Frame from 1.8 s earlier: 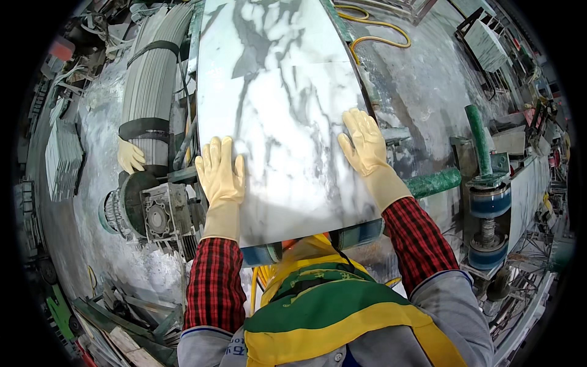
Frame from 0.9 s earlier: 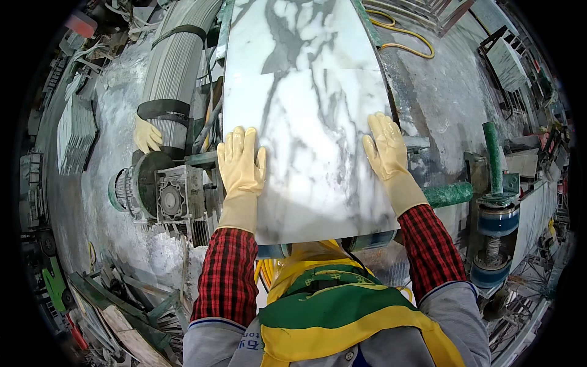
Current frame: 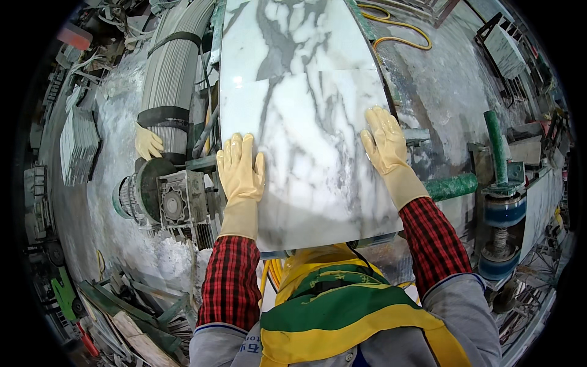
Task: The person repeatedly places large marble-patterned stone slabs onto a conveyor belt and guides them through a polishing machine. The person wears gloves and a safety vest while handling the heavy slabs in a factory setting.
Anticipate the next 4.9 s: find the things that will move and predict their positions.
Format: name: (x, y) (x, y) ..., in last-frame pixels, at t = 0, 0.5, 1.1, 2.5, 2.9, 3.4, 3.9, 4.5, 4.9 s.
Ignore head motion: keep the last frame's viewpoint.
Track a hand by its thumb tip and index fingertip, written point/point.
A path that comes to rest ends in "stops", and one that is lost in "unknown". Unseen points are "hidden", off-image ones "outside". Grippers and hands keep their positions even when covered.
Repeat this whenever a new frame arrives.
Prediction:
white marble slab with grey veins: (312, 156) (311, 159) (312, 163) (313, 173) (313, 177) (316, 184) (322, 187) (320, 182) (320, 193)
left hand: (258, 155)/(247, 136) (259, 158)/(248, 139) (260, 162)/(248, 143) (260, 171)/(248, 152) (260, 171)/(250, 152) (265, 174)/(253, 155) (268, 239)/(259, 219) (265, 251)/(255, 233) (266, 258)/(258, 240)
right hand: (365, 133)/(370, 113) (366, 136)/(370, 115) (367, 139)/(371, 119) (369, 150)/(373, 130) (371, 160)/(377, 141) (384, 226)/(392, 210) (385, 245)/(395, 228) (377, 192)/(387, 168) (383, 235)/(394, 213)

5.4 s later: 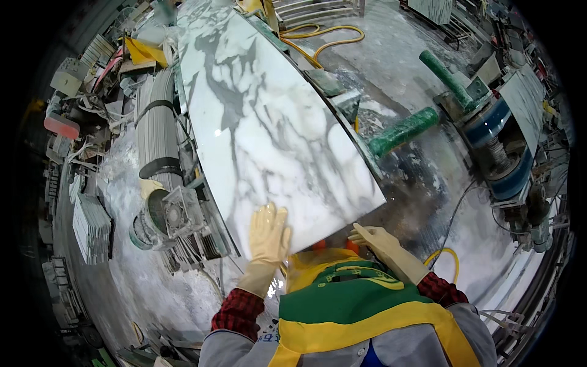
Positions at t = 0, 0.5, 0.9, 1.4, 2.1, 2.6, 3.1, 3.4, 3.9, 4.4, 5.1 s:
white marble slab with grey veins: (286, 169) (284, 169) (287, 167) (307, 165) (484, 139) (471, 172) (488, 160) (494, 151) (500, 143) stops
left hand: (287, 229)/(282, 209) (260, 164)/(256, 142) (246, 125)/(234, 127) (230, 119)/(210, 130) (416, 100)/(406, 112) (445, 123)/(434, 126) (464, 120)/(458, 120) (465, 113)/(460, 119) (467, 109)/(459, 116) (470, 109)/(458, 113) (466, 107)/(460, 110)
right hand: (357, 230)/(353, 233) (340, 236)/(349, 235) (341, 232)/(334, 231) (344, 238)/(343, 220) (518, 171)/(515, 170) (501, 191)/(496, 198) (505, 206)/(503, 203) (499, 212)/(492, 215) (505, 200)/(498, 202) (511, 192)/(504, 197) (507, 194)/(503, 195)

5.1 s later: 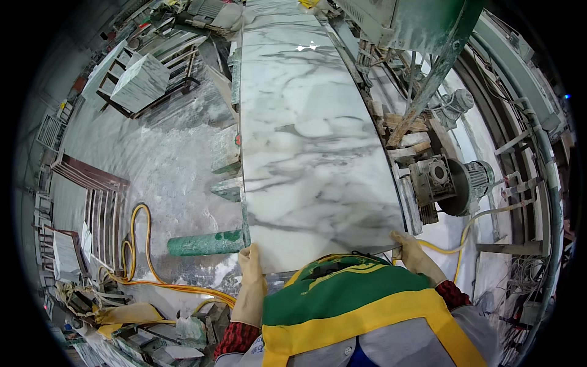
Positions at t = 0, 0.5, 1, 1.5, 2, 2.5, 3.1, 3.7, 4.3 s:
white marble slab with grey veins: (319, 195) (319, 192) (319, 187) (313, 182) (314, 180) (312, 175) (317, 174) (316, 172) (317, 153)
left hand: (252, 243)/(254, 246) (252, 242)/(253, 247) (255, 238)/(252, 240) (292, 240)/(291, 217) (299, 232)/(300, 213) (277, 229)/(274, 215) (274, 238)/(274, 226) (304, 220)/(306, 206) (247, 300)/(237, 296)
right hand: (392, 234)/(389, 237) (388, 237)/(383, 238) (389, 231)/(383, 233) (363, 223)/(364, 208) (354, 217)/(354, 193) (314, 224)/(307, 205) (347, 223)/(338, 210) (374, 219)/(375, 203) (363, 186)/(364, 170)

